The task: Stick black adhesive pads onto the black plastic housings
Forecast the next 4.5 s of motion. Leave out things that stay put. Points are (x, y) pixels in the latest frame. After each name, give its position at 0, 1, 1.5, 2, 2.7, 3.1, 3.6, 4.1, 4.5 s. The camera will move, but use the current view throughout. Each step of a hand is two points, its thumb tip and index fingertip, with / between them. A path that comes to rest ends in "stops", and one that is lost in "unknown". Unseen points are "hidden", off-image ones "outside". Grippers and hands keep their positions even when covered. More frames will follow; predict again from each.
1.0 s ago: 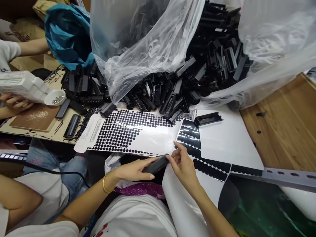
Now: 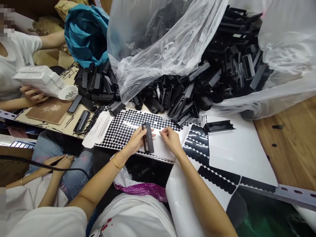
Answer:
black plastic housing: (148, 138) (155, 149) (169, 165) (170, 165) (163, 169) (162, 168) (161, 169) (160, 169) hidden
sheet of oblong black pads: (202, 171) (202, 171) (201, 178) (210, 177) stops
oblong black adhesive pad: hidden hidden (203, 171) (197, 174) (172, 158) (171, 157) hidden hidden hidden
left hand: (148, 128)/(150, 129) (159, 140)/(158, 141) (174, 153)/(174, 155) (175, 154)/(175, 156) (171, 159)/(173, 154) (172, 161)/(172, 154) (173, 162)/(169, 156) (170, 171)/(170, 164) (152, 109)/(158, 102)
right hand: (161, 132)/(161, 134) (159, 150)/(159, 152) (202, 170)/(204, 168) (200, 170)/(201, 174) (175, 158)/(176, 162) (173, 157)/(174, 161) (171, 157)/(172, 161) (177, 155)/(179, 149) (165, 152)/(164, 155)

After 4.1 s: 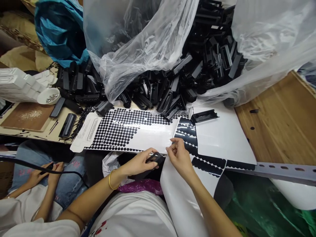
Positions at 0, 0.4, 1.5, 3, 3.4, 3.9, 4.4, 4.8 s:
black plastic housing: hidden hidden hidden (140, 132) (140, 132) (140, 132) (146, 136) (141, 135)
left hand: (161, 164)/(161, 157) (141, 105)/(145, 97) (149, 100)/(154, 100) (156, 95)/(159, 85) (146, 92)/(152, 89) (139, 104)/(140, 95) (136, 131)/(141, 119) (133, 127)/(128, 132)
right hand: (167, 148)/(169, 141) (155, 146)/(155, 149) (149, 138)/(148, 141) (152, 133)/(154, 127) (163, 129)/(165, 132) (158, 132)/(157, 132) (150, 131)/(149, 131) (142, 141)/(142, 134)

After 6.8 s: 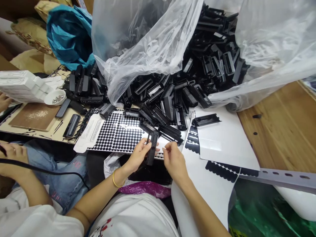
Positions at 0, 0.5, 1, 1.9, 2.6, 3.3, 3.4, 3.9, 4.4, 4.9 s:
black plastic housing: (153, 147) (157, 152) (161, 159) (156, 162) (152, 163) hidden hidden hidden hidden hidden
black plastic housing: (147, 128) (147, 128) (147, 128) (147, 128) (147, 128) (137, 123) (137, 126) (150, 143) (150, 143) (160, 149)
oblong black adhesive pad: hidden (211, 167) (203, 170) (165, 151) hidden hidden hidden hidden hidden hidden
left hand: (153, 142)/(152, 144) (160, 145)/(158, 150) (164, 151)/(164, 152) (161, 155)/(161, 146) (159, 156)/(160, 149) (139, 126)/(138, 128) (138, 127)/(138, 130) (150, 142)/(151, 144) (152, 143)/(152, 145) (159, 146)/(160, 149)
right hand: (165, 149)/(166, 151) (207, 164)/(210, 163) (206, 165)/(206, 169) (167, 149)/(168, 154) (163, 151)/(164, 153) (142, 141)/(141, 142) (142, 141)/(142, 142) (154, 142)/(156, 145) (155, 144)/(156, 147) (208, 165)/(212, 165)

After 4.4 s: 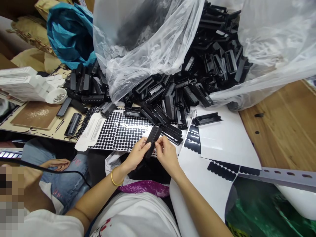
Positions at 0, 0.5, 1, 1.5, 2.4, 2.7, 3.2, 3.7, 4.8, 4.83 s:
black plastic housing: (152, 142) (161, 148) (164, 147) (165, 149) (164, 149) (164, 149) (162, 149) (161, 147) (159, 145) (159, 145)
sheet of oblong black pads: (205, 169) (202, 171) (192, 167) stops
oblong black adhesive pad: hidden (214, 167) (192, 166) (165, 156) (163, 157) (163, 156) (161, 156) hidden hidden hidden
left hand: (154, 142)/(153, 143) (160, 145)/(161, 148) (164, 149)/(165, 145) (164, 151)/(167, 147) (164, 154)/(167, 147) (163, 153)/(167, 145) (161, 154)/(166, 145) (163, 157)/(166, 141) (162, 154)/(165, 143) (162, 154)/(164, 143)
right hand: (156, 143)/(157, 146) (210, 164)/(214, 164) (196, 163)/(197, 168) (166, 152)/(169, 157) (164, 152)/(168, 157) (165, 151)/(169, 156) (162, 151)/(165, 156) (161, 149)/(163, 155) (161, 147)/(162, 150) (160, 147)/(161, 150)

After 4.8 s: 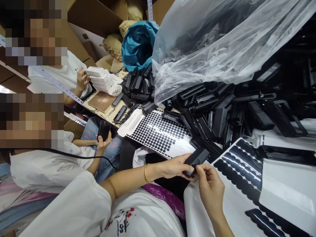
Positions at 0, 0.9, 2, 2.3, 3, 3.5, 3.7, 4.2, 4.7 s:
black plastic housing: (196, 161) (194, 160) (187, 174) hidden hidden hidden hidden hidden hidden
black plastic housing: hidden hidden (207, 158) (207, 158) (165, 135) (179, 151) stops
sheet of oblong black pads: (237, 207) (237, 207) (250, 216) (253, 218) (261, 217) stops
left hand: (198, 173)/(204, 162) (193, 172)/(198, 152) (182, 182)/(192, 170) (184, 171)/(184, 170) (165, 132)/(165, 136) (179, 147)/(178, 150) (181, 150)/(179, 153) stops
right hand: (198, 164)/(197, 168) (195, 164)/(195, 168) (227, 183)/(229, 171) (234, 185)/(234, 175) (175, 145)/(174, 144) (183, 148)/(183, 152) (185, 151)/(186, 155) (185, 152)/(185, 156) (217, 163)/(218, 165)

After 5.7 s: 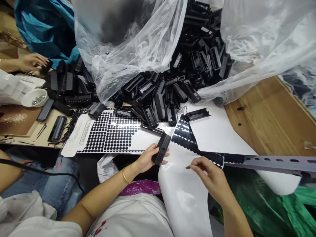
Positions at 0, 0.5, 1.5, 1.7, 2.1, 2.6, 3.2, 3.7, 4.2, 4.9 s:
black plastic housing: (162, 149) (154, 147) (152, 146) (151, 146) (150, 145) (148, 143) hidden hidden hidden hidden
black plastic housing: (153, 130) (153, 130) (153, 130) (153, 130) (153, 130) (153, 130) (153, 130) (140, 126) (132, 134) (141, 142)
oblong black adhesive pad: (189, 167) (155, 153) hidden hidden hidden hidden hidden hidden hidden hidden
left hand: (160, 147)/(161, 148) (152, 149)/(156, 140) (155, 158)/(157, 140) (155, 157)/(154, 140) (154, 157)/(153, 138) (151, 152)/(149, 136) (139, 159)/(145, 152) (146, 129)/(146, 127) (130, 129)/(132, 133) (140, 139)/(141, 140)
right hand: (191, 161)/(192, 165) (158, 151)/(158, 145) (154, 152)/(157, 151) (154, 152)/(156, 152) (154, 152)/(153, 151) (168, 142)/(170, 138) (161, 143)/(161, 145) (134, 150)/(132, 150) (138, 143)/(139, 147) (144, 140)/(145, 144)

